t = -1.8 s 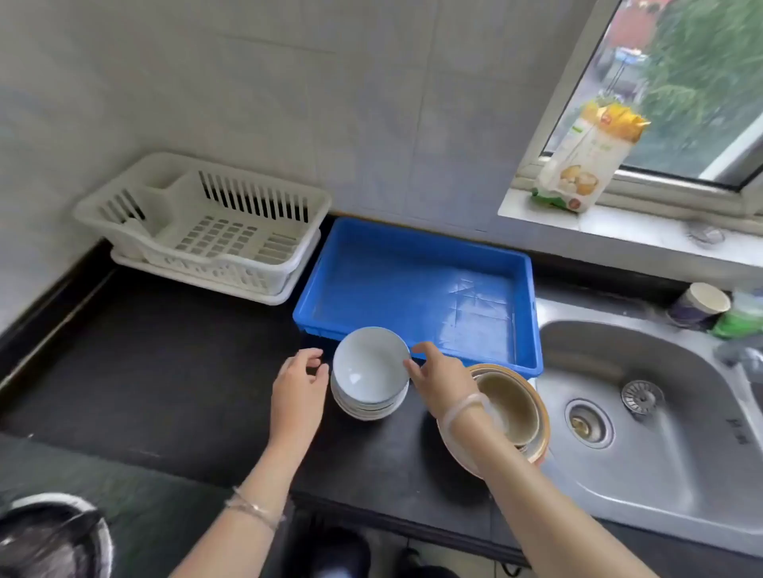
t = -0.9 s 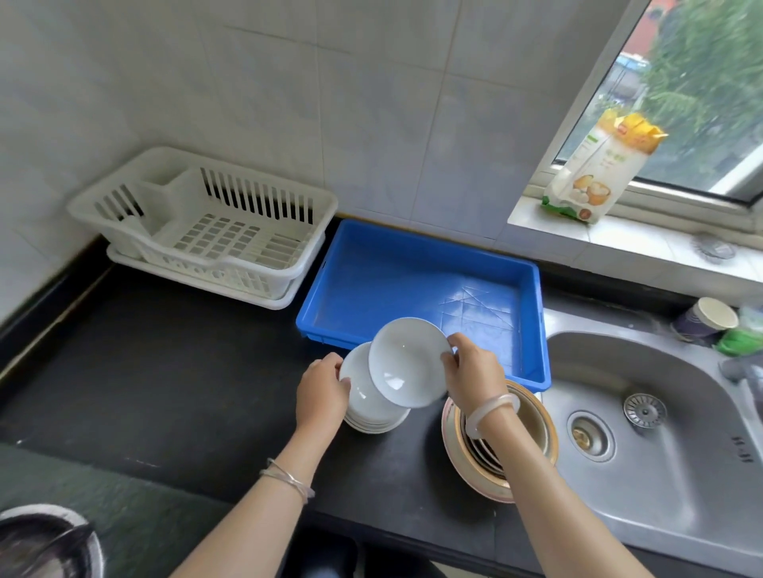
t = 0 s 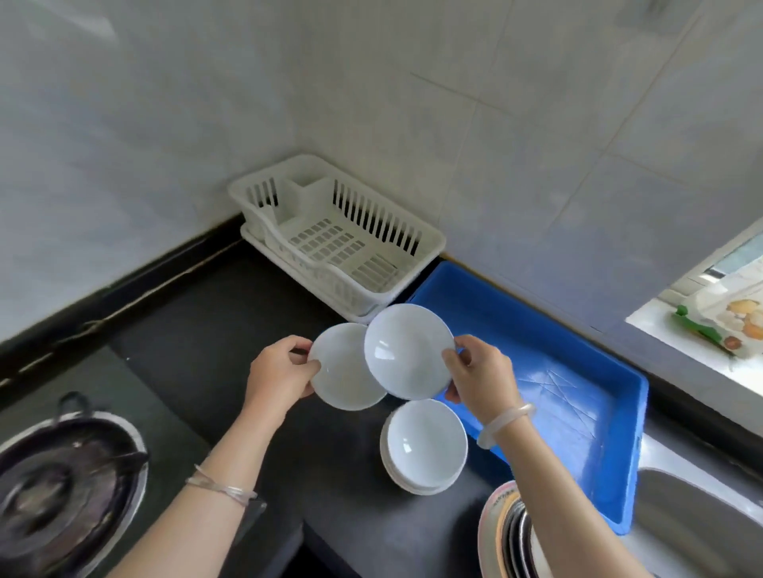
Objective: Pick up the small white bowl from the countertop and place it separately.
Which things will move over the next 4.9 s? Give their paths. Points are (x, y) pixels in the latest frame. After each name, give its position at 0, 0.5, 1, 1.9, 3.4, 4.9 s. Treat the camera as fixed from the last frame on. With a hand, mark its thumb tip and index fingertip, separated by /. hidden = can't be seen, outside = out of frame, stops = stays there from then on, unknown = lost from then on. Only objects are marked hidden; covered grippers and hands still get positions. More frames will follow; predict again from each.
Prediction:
small white bowl: (410, 350) (266, 290) (240, 277) (236, 268) (217, 254) (217, 254)
small white bowl: (349, 366) (191, 318) (172, 303) (174, 294) (165, 286) (165, 286)
small white bowl: (427, 442) (427, 442) (427, 442) (427, 442) (427, 442) (464, 424)
left hand: (317, 360)/(315, 344) (166, 335)/(154, 324) (156, 320)/(141, 315) (170, 307)/(154, 310) (295, 342)/(301, 333) (392, 417)/(398, 412)
right hand: (452, 351)/(443, 360) (298, 293)/(292, 290) (267, 282)/(267, 278) (257, 278)/(260, 277) (323, 299)/(313, 305) (503, 424)/(503, 436)

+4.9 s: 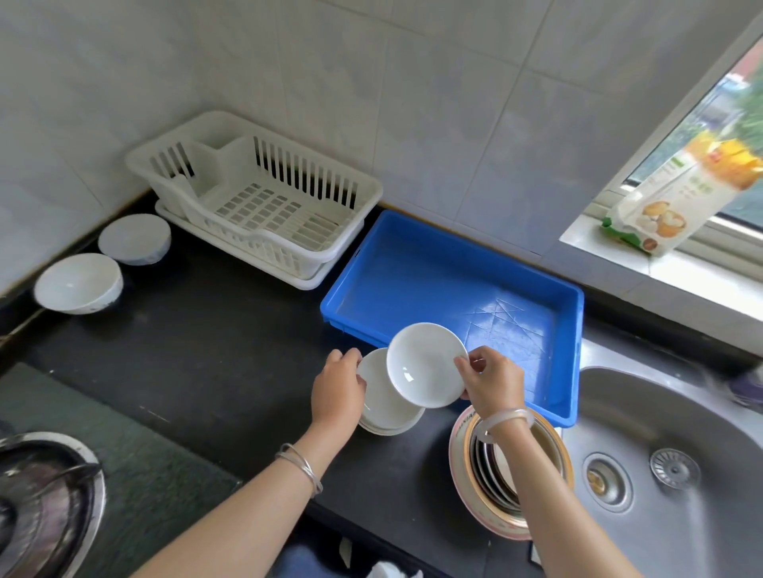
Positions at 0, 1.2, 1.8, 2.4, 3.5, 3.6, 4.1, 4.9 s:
small white bowl: (427, 365) (248, 297) (214, 288) (212, 288) (186, 261) stops
small white bowl: (386, 389) (163, 343) (139, 331) (140, 330) (139, 312) stops
left hand: (355, 372)/(360, 366) (126, 365)/(119, 355) (112, 354)/(99, 350) (120, 356)/(108, 351) (126, 336)/(114, 335) (125, 337)/(116, 335) (182, 350)/(183, 340) (349, 392)/(352, 370)
right hand: (461, 356)/(462, 367) (281, 292)/(284, 287) (245, 290)/(250, 283) (238, 303)/(250, 287) (210, 273)/(220, 261) (213, 271)/(222, 262) (247, 278)/(242, 282) (420, 380)/(427, 382)

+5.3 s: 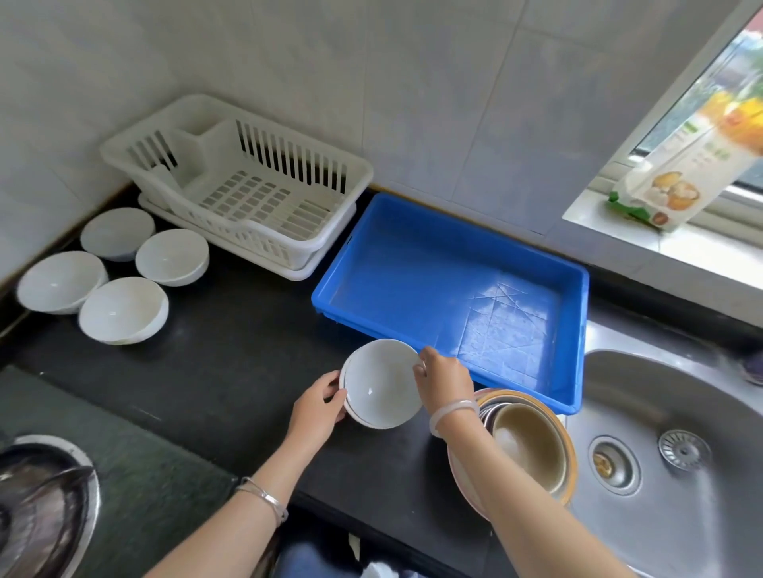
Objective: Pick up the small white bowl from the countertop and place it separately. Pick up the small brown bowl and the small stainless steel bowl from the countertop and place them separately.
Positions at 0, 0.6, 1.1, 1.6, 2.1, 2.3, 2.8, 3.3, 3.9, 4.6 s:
small white bowl: (384, 381) (401, 354) (314, 312) (246, 290) (249, 293) (248, 293) (236, 288) (230, 286) stops
larger off-white bowl: (377, 391) (371, 387) (250, 357) (176, 357) (182, 351) (182, 350) (182, 350) (182, 349) stops
left hand: (343, 390)/(339, 368) (338, 387)/(333, 367) (211, 382)/(202, 364) (139, 389)/(130, 376) (146, 382)/(136, 372) (150, 383)/(140, 370) (151, 380)/(142, 373) (150, 380)/(143, 370) (236, 393)/(241, 382) (503, 428)/(498, 405)
right hand: (422, 360)/(425, 361) (438, 346)/(435, 350) (344, 306)/(344, 307) (275, 291)/(271, 285) (273, 298)/(276, 292) (271, 301)/(276, 295) (263, 297)/(266, 291) (261, 295)/(264, 290) (316, 303)/(306, 308) (561, 435)/(560, 435)

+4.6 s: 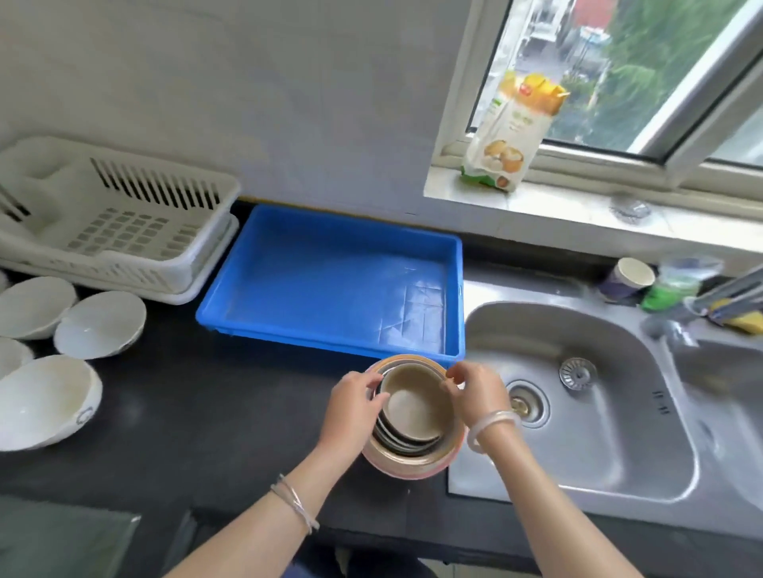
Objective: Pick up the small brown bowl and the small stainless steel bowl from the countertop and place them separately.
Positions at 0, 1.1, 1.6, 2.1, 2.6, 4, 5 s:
small brown bowl: (415, 402) (416, 402) (440, 387) (382, 335) (227, 350) (165, 350) (162, 351)
small brown bowl: hidden hidden (411, 409) (355, 367) (183, 416) (135, 424) (124, 425)
left hand: (386, 386)/(382, 369) (376, 384)/(384, 380) (382, 379)/(384, 384) (317, 353)/(317, 360) (131, 438)/(138, 441) (86, 456)/(87, 454) (251, 387)/(259, 377)
right hand: (443, 381)/(444, 382) (452, 381)/(454, 381) (469, 378)/(473, 378) (418, 331)/(415, 329) (262, 343)/(260, 340) (197, 351)/(200, 342) (350, 348)/(344, 352)

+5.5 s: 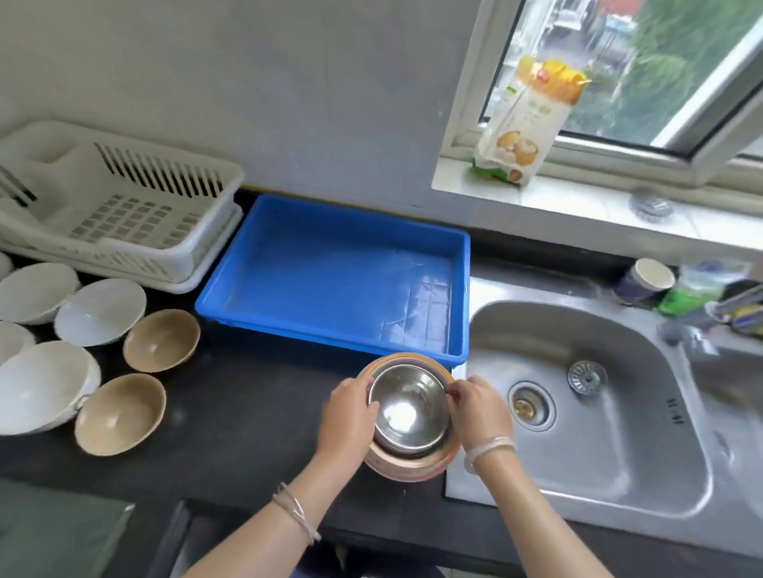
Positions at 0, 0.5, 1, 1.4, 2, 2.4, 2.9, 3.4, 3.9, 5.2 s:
small stainless steel bowl: (408, 406) (418, 400) (442, 397) (435, 385) (286, 363) (237, 367) (234, 361) (227, 358) stops
small stainless steel bowl: hidden hidden (408, 413) (394, 395) (232, 420) (195, 447) (196, 440) stops
left hand: (377, 395)/(374, 373) (365, 387)/(373, 370) (378, 389)/(379, 384) (357, 386)/(358, 382) (190, 440)/(185, 424) (155, 473)/(154, 456) (157, 466)/(152, 451) (149, 459)/(149, 449) (138, 453)/(138, 432) (374, 400)/(376, 364)
right hand: (450, 393)/(445, 394) (454, 386)/(457, 390) (477, 394)/(475, 393) (473, 381)/(466, 381) (328, 358)/(322, 358) (279, 365)/(272, 361) (266, 363)/(271, 353) (262, 361)/(265, 354) (271, 361)/(267, 361) (458, 394)/(459, 389)

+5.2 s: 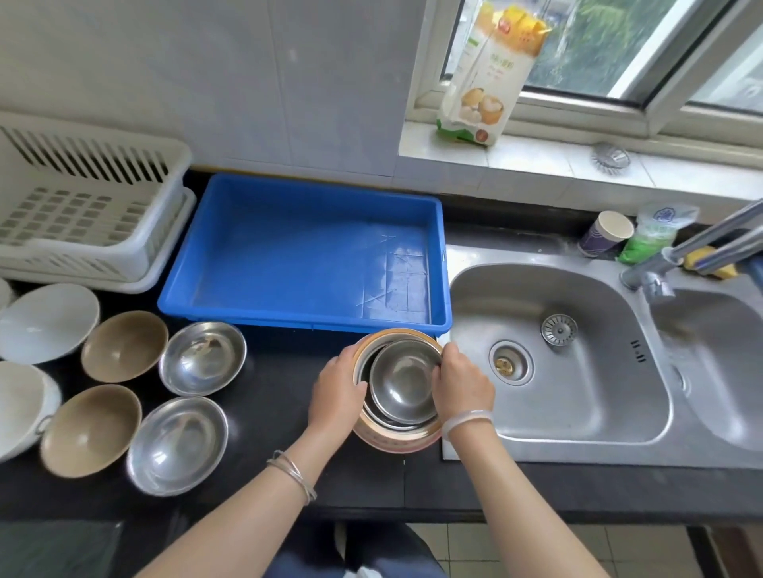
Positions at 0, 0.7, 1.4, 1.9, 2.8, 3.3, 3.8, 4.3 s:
small stainless steel bowl: (407, 381) (431, 369) (436, 364) (440, 364) (293, 347) (291, 359) (286, 361) (283, 359)
stainless steel bowl: (393, 389) (393, 389) (393, 389) (393, 385) (273, 444) (276, 454) stops
left hand: (365, 379)/(363, 343) (360, 363)/(361, 330) (379, 366)/(365, 339) (366, 343)/(369, 338) (233, 413)/(239, 410) (239, 413)/(248, 408) (232, 419)/(244, 417) (226, 421)/(246, 400)
right hand: (447, 362)/(448, 358) (464, 360)/(467, 365) (469, 357)/(472, 362) (472, 358)/(475, 362) (321, 329)/(319, 326) (332, 339)/(324, 348) (328, 347)/(325, 351) (323, 355)/(321, 352)

